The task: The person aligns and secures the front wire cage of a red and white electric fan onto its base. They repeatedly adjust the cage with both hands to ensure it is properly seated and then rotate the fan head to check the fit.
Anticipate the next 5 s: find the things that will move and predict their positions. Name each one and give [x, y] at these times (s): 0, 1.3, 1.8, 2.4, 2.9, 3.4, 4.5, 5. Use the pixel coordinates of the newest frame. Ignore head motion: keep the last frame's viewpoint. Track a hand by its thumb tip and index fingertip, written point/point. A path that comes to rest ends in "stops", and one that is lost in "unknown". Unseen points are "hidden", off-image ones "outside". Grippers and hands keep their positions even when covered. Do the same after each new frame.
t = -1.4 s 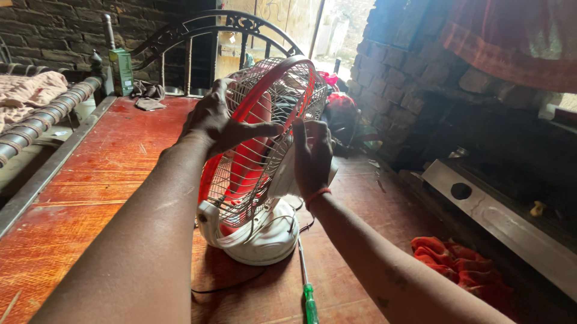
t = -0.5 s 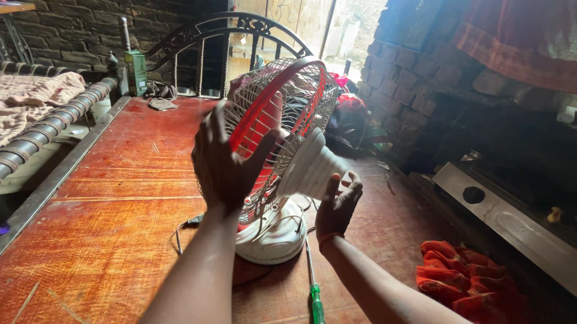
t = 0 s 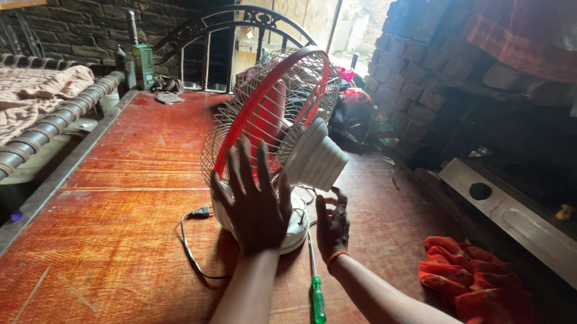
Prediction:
green-handled screwdriver: [316, 278] [316, 278] [316, 278] [318, 284] [318, 277] [314, 272] [322, 221] [332, 193]
left hand: [283, 174]/[256, 142] [302, 252]/[282, 224] [305, 247]/[283, 218] [308, 254]/[289, 225] [309, 263]/[295, 233] [309, 258]/[294, 225] [313, 184]/[316, 163] [303, 148]/[305, 124]
right hand: [319, 199]/[333, 188] [303, 246]/[313, 236] [309, 251]/[321, 240] [301, 273]/[303, 270] [311, 278]/[314, 280] [312, 279]/[310, 272] [312, 231]/[310, 224] [320, 202]/[324, 200]

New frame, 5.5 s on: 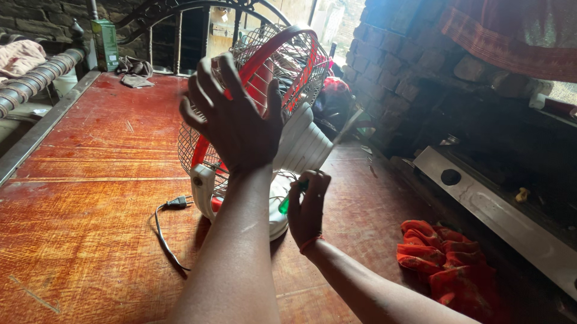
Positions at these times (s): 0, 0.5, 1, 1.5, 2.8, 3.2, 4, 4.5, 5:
red and white electric fan: [254, 135] [255, 131] [257, 130] [259, 131] [275, 136] [282, 132] [281, 133] [279, 132] [286, 131]
front wire cage with red center cap: [207, 104] [208, 104] [210, 98] [211, 97] [232, 113] [252, 106] [255, 98] [254, 99] [257, 102]
green-handled screwdriver: [311, 176] [287, 154] [293, 137] [296, 133] [317, 128] [336, 110] [339, 100] [339, 100] [349, 105]
left hand: [271, 77]/[219, 55] [271, 85]/[213, 63] [272, 95]/[218, 70] [275, 92]/[224, 70] [296, 88]/[252, 69] [329, 95]/[284, 75] [255, 78]/[238, 101] [246, 84]/[229, 107] [266, 91]/[238, 112]
right hand: [295, 183]/[299, 182] [278, 159]/[281, 138] [277, 158]/[285, 127] [280, 155]/[289, 127] [293, 151]/[308, 122] [307, 147]/[313, 126] [301, 105]/[339, 92] [265, 104]/[324, 86] [288, 106]/[339, 82]

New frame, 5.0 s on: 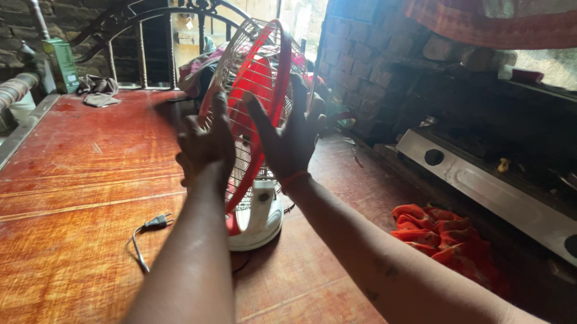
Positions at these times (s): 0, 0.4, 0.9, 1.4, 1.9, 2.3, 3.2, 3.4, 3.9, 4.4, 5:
red and white electric fan: [255, 133] [259, 137] [260, 139] [263, 137] [256, 134] [253, 133] [223, 133] [228, 134] [226, 130] [230, 134] [231, 133]
front wire cage with red center cap: [221, 106] [220, 116] [220, 116] [225, 118] [218, 120] [212, 126] [203, 128] [210, 130] [213, 122] stops
green-handled screwdriver: [311, 97] [336, 92] [346, 69] [330, 55] [323, 61] [322, 55] [302, 47] [304, 56] [303, 77] [301, 93] [295, 92]
left hand: [222, 91]/[199, 118] [262, 103]/[219, 132] [248, 105]/[212, 141] [239, 120]/[211, 149] [225, 129]/[208, 155] [231, 139]/[199, 166] [250, 146]/[204, 163] [249, 147]/[204, 161] [244, 154]/[206, 164] [232, 165]/[201, 173] [224, 169]/[186, 163]
right hand: [247, 105]/[298, 75] [299, 102]/[319, 79] [291, 81]/[323, 68] [262, 55]/[317, 36] [253, 58]/[304, 37] [257, 59]/[299, 31] [251, 63]/[277, 31] [252, 69]/[283, 35] [251, 90]/[280, 48] [251, 113]/[276, 56] [254, 118]/[262, 64]

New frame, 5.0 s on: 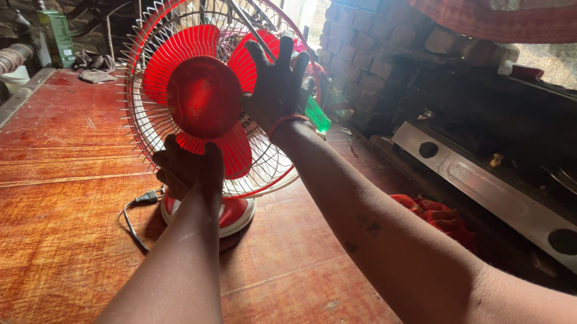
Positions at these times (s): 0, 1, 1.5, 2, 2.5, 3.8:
red and white electric fan: [218, 110] [221, 115] [222, 115] [221, 115] [218, 119] [227, 118]
front wire cage with red center cap: [205, 97] [211, 101] [212, 100] [214, 102] [221, 107] [242, 107]
green-handled screwdriver: [284, 72] [289, 80] [291, 81] [295, 79] [298, 79] [280, 107]
left hand: [211, 146]/[173, 138] [213, 152]/[157, 137] [212, 156]/[164, 148] [205, 158]/[164, 147] [220, 167]/[168, 145] [222, 165]/[194, 158]
right hand: [242, 96]/[252, 41] [247, 100]/[258, 47] [248, 99]/[260, 51] [249, 97]/[262, 51] [261, 105]/[267, 56] [268, 133]/[269, 95]

